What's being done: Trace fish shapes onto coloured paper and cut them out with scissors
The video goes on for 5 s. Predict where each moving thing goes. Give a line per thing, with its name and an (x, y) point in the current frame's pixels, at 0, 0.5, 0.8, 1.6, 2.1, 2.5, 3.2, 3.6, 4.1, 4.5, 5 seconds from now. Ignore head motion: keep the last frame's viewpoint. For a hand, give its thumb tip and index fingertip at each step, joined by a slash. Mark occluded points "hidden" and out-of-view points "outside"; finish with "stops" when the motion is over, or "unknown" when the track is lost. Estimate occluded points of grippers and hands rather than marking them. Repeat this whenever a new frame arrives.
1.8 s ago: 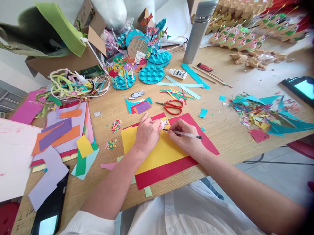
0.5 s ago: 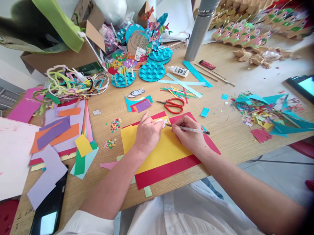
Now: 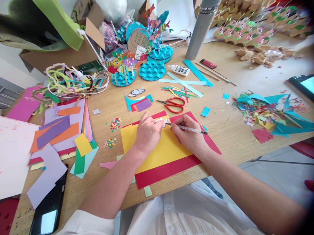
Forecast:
clear pen with black ends: (187, 129) (186, 129) (186, 130) (187, 132) (190, 129) (194, 127) (187, 127) (186, 128) (186, 128) (188, 127) (190, 126)

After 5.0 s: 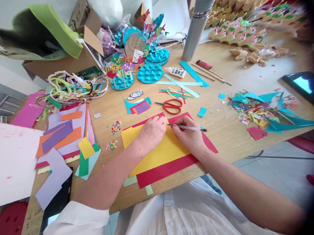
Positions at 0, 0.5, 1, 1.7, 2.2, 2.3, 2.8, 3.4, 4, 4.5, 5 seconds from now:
clear pen with black ends: (187, 127) (188, 127) (189, 127) (190, 126) (188, 124) (188, 124) (188, 124) (190, 125) (183, 129) (179, 126) (178, 124)
left hand: (161, 126)/(162, 128) (162, 128)/(164, 127) (163, 128)/(164, 128) (164, 127)/(164, 127) (164, 127)/(164, 127) (163, 127)/(164, 127) (164, 127)/(164, 127) (164, 127)/(164, 128) (162, 128)/(164, 127) (160, 128)/(163, 127) (163, 133)/(164, 131)
right hand: (175, 127)/(176, 127) (175, 126)/(177, 127) (176, 126)/(177, 127) (176, 124)/(178, 125) (174, 123)/(176, 124) (174, 123)/(176, 123) (175, 124)/(177, 124) (175, 126)/(179, 126) (173, 120)/(169, 117) (169, 120)/(168, 121) (169, 121)/(169, 123)

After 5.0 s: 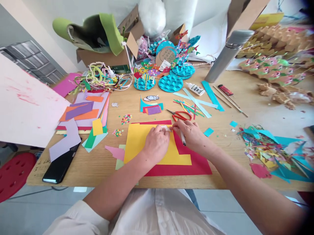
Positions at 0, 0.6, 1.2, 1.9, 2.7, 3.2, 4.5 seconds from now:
clear pen with black ends: (182, 134) (180, 130) (167, 112) (166, 113) (165, 114) stops
left hand: (165, 136)/(166, 135) (171, 145)/(166, 134) (173, 146)/(167, 139) (174, 146)/(168, 135) stops
right hand: (174, 128)/(173, 130) (173, 125)/(170, 125) (156, 116)/(161, 122) (156, 118)/(160, 123) (157, 119)/(159, 123) stops

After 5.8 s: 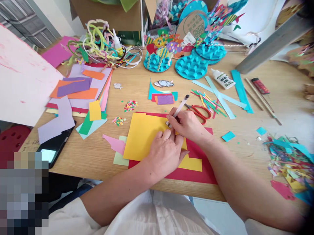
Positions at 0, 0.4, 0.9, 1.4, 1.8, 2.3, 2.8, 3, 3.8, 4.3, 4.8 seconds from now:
clear pen with black ends: (179, 110) (178, 110) (185, 108) (197, 125) (191, 131) (199, 107) (188, 113) (188, 113) (188, 112) (190, 112) (194, 110)
right hand: (169, 118)/(171, 122) (169, 118)/(172, 123) (172, 113)/(175, 120) (187, 115)/(181, 116) (186, 123)/(181, 125) (187, 104)/(179, 111) (175, 112)/(177, 117) (176, 112)/(177, 118) (176, 112)/(177, 117) (180, 110)/(181, 117) (182, 110)/(184, 116)

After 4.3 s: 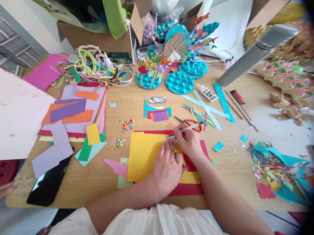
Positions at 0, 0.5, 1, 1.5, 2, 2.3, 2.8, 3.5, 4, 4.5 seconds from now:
clear pen with black ends: (184, 130) (188, 128) (203, 136) (189, 145) (188, 145) (197, 145) (209, 145) (207, 133) (168, 104) (194, 179)
white paper fish template: (169, 139) (169, 139) (169, 139) (169, 139) (173, 140) (176, 138) (186, 134) (184, 125) (159, 102) (157, 104)
left hand: (184, 166)/(175, 153) (184, 166)/(175, 153) (184, 165)/(175, 154) (184, 165)/(176, 151) (184, 168)/(176, 152) (169, 173)/(163, 167) (156, 184)/(156, 178) (157, 180)/(161, 170) (159, 179)/(158, 171) (159, 181)/(159, 173)
right hand: (175, 129)/(177, 134) (177, 128)/(179, 133) (195, 124)/(187, 123) (183, 146)/(178, 140) (183, 145)/(178, 140) (187, 145)/(187, 140) (196, 143)/(198, 140) (193, 132)/(195, 127) (166, 105)/(167, 98) (193, 182)/(183, 175)

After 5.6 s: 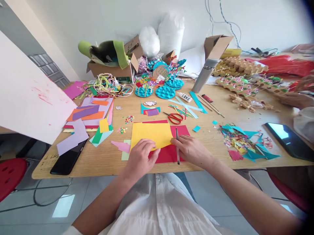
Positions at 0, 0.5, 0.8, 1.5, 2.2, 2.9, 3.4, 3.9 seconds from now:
clear pen with black ends: (177, 146) (166, 159) (165, 137) (158, 139) stops
large yellow paper sheet: (152, 135) (138, 138) (124, 119) (132, 103) (134, 106) (138, 107) (138, 108) (140, 109)
red-handled scissors: (174, 117) (174, 117) (174, 117) (171, 113) (167, 125) stops
left hand: (158, 150)/(158, 150) (137, 138)/(133, 131) (123, 125)/(119, 117) (128, 108)/(124, 98) (129, 111)/(127, 102) (133, 112)/(132, 104) (134, 112)/(133, 105) (136, 113)/(135, 106)
right hand: (179, 144)/(175, 146) (161, 156)/(163, 154) (167, 135)/(162, 134) (174, 115)/(171, 115) (159, 127)/(165, 127) stops

